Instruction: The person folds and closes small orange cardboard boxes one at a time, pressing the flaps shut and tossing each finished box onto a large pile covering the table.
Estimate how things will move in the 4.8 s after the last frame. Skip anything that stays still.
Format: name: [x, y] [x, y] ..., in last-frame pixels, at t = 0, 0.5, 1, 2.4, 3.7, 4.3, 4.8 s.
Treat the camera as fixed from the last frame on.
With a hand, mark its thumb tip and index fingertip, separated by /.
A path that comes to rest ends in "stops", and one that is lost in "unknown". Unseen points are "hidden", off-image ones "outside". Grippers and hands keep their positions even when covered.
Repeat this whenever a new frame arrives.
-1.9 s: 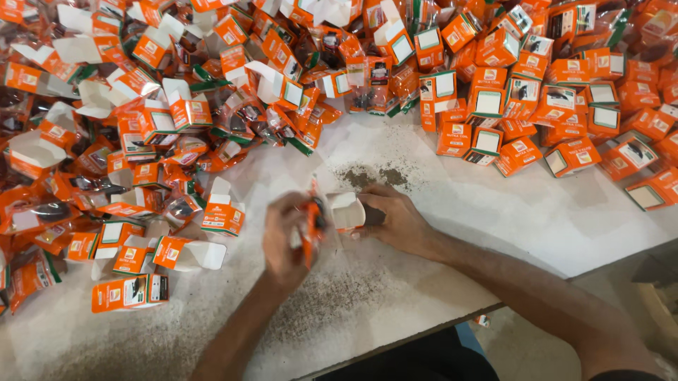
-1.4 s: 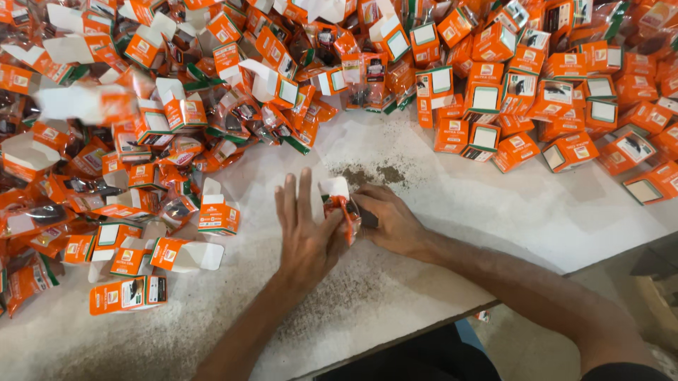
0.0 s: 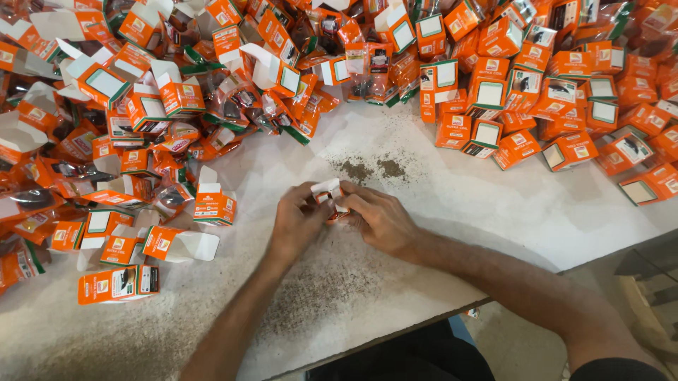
small orange cardboard box: [332, 201] [338, 204] [340, 204] [425, 139] stops
small orange cardboard box: [214, 204] [214, 204] [214, 204] [347, 189] [329, 200] [330, 204] [334, 206]
orange and clear plastic packet: hidden hidden hidden [322, 154] [328, 199] [329, 205] hidden
left hand: [332, 203]/[334, 192] [338, 219]/[336, 204] [336, 227]/[338, 216] [310, 178]/[318, 152] [337, 197]/[329, 195] [321, 202]/[323, 193] [334, 220]/[331, 207]
right hand: [350, 219]/[345, 202] [346, 224]/[342, 173] [348, 223]/[338, 177] [350, 213]/[352, 175] [343, 222]/[346, 182] [344, 224]/[333, 198] [345, 222]/[352, 197]

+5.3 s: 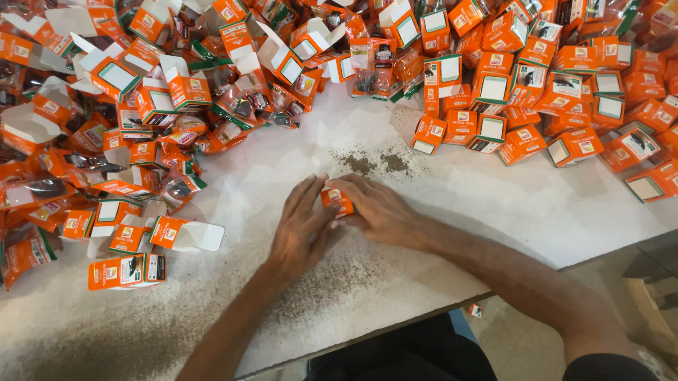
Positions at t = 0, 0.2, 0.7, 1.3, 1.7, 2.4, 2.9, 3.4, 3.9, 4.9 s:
small orange cardboard box: [337, 201] [417, 121] [456, 90] stops
small orange cardboard box: [283, 64] [283, 64] [368, 142] [354, 169] [344, 188] [337, 192] [336, 191] [335, 193] [341, 196] [461, 52]
small orange cardboard box: [239, 47] [239, 47] [239, 47] [239, 47] [239, 47] [239, 47] [239, 47] [239, 47] [239, 47] [266, 86]
orange and clear plastic packet: hidden hidden hidden [277, 153] [305, 185] [343, 195] [339, 195] [336, 199] hidden hidden
left hand: [334, 221]/[332, 203] [298, 168]/[294, 148] [356, 155]/[359, 131] [286, 159]/[259, 134] [307, 199]/[305, 175] [340, 196]/[341, 182] [336, 182]/[331, 184] [335, 189]/[331, 190] [337, 210]/[337, 192] [274, 109]/[264, 84]
right hand: [346, 217]/[336, 181] [387, 156]/[405, 119] [364, 186]/[384, 130] [354, 193]/[359, 148] [350, 211]/[349, 170] [351, 217]/[342, 177] [352, 213]/[342, 181] [351, 214]/[340, 188] [351, 211]/[355, 179] [367, 174]/[390, 124]

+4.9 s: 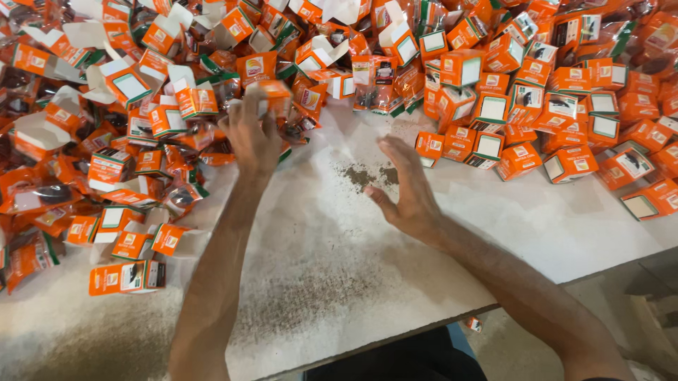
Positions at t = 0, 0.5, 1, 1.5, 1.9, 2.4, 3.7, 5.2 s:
small orange cardboard box: [270, 99] [345, 193] [340, 206] [336, 201] [331, 201] [332, 203] [336, 209] hidden
orange and clear plastic packet: [267, 148] [265, 146] [317, 203] [334, 200] [333, 202] [334, 204] hidden hidden
left hand: [277, 120]/[269, 96] [276, 162]/[271, 124] [318, 216]/[311, 206] [344, 222]/[340, 208] [335, 208]/[320, 186] [337, 205]/[325, 200] [333, 224]/[334, 211] [311, 148]/[299, 120]
right hand: [367, 186]/[390, 137] [348, 214]/[353, 166] [346, 228]/[340, 194] [344, 230]/[342, 191] [345, 226]/[342, 187] [349, 226]/[344, 188] [350, 226]/[352, 201] [359, 221]/[348, 187]

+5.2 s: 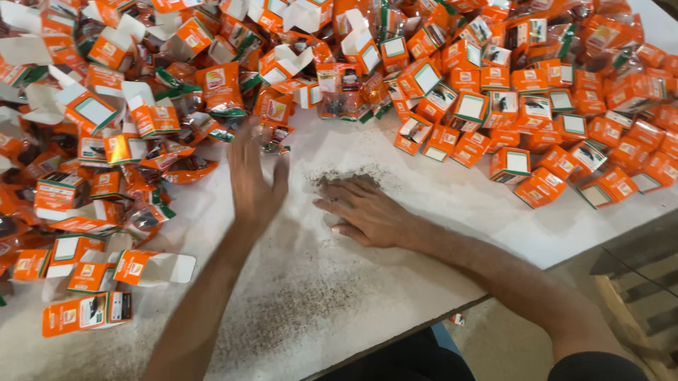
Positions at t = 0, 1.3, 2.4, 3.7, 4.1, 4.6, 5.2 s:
small orange cardboard box: [280, 67] [323, 87] [330, 189] [297, 206] [295, 205] [305, 208] [307, 205]
orange and clear plastic packet: [271, 137] hidden [261, 171] [302, 208] [297, 212] hidden hidden
left hand: [282, 158]/[268, 130] [329, 102]/[310, 69] [268, 183]/[265, 165] [295, 204]/[294, 200] [279, 206]/[291, 203] [301, 215]/[301, 196] [313, 232]/[303, 217]
right hand: [337, 227]/[323, 194] [344, 201]/[337, 167] [335, 209]/[333, 176] [310, 227]/[307, 184] [313, 225]/[301, 200] [316, 223]/[314, 198] [312, 224]/[310, 189]

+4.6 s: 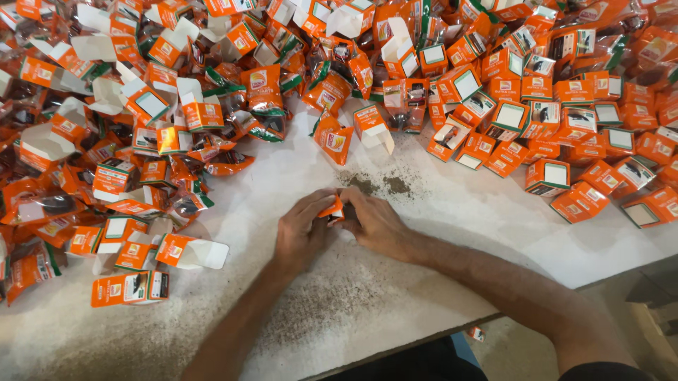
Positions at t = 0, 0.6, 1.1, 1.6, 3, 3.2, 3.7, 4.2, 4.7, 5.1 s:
small orange cardboard box: [371, 126] [371, 126] [371, 126] [350, 202] [338, 190] [338, 186] [336, 187] [332, 188] [334, 195] [333, 193]
orange and clear plastic packet: [333, 139] [333, 139] [333, 139] [333, 139] [344, 201] [340, 197] [339, 196] [334, 195] stops
left hand: [328, 215]/[330, 196] [338, 232]/[330, 217] [322, 218]/[320, 197] [354, 220]/[334, 178] [343, 221]/[342, 189] [354, 214]/[344, 190] [350, 209]/[341, 188] [335, 196]/[324, 176] [333, 191]/[325, 190] [338, 196]/[331, 189]
right hand: [341, 224]/[342, 199] [338, 225]/[338, 190] [385, 152]/[400, 119] [362, 197]/[363, 169] [360, 211]/[347, 184] [363, 212]/[348, 182] [353, 214]/[348, 178] [346, 217]/[341, 178] [347, 222]/[350, 172] [346, 226]/[348, 180]

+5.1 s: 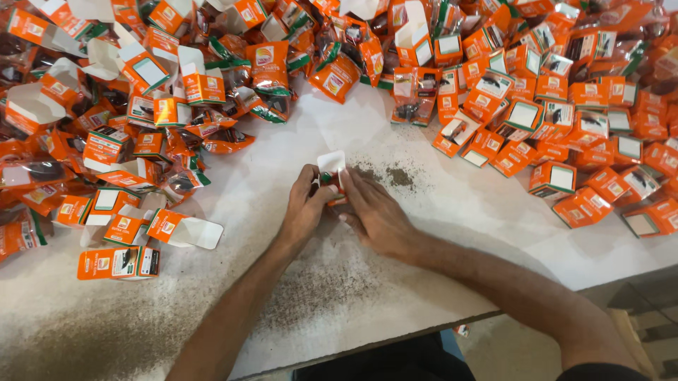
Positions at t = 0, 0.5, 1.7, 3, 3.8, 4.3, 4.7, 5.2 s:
small orange cardboard box: [333, 181] [331, 179] [341, 189] [433, 124] stops
small orange cardboard box: [176, 228] [176, 228] [176, 228] [336, 209] [332, 201] [330, 200] [325, 198] [323, 201]
orange and clear plastic packet: [182, 181] [182, 181] [182, 181] hidden [333, 207] [331, 204] [325, 203] [322, 209]
left hand: [337, 185]/[330, 177] [332, 186]/[335, 174] [337, 205]/[335, 192] [238, 194]/[227, 165] [333, 226]/[329, 203] [332, 196]/[323, 185] [325, 194]/[325, 192] [310, 198]/[318, 197]
right hand: [343, 216]/[349, 168] [348, 217]/[344, 173] [344, 207]/[350, 177] [326, 234]/[334, 193] [346, 223]/[338, 187] [341, 225]/[340, 186] [343, 223]/[338, 187] [342, 224]/[330, 194]

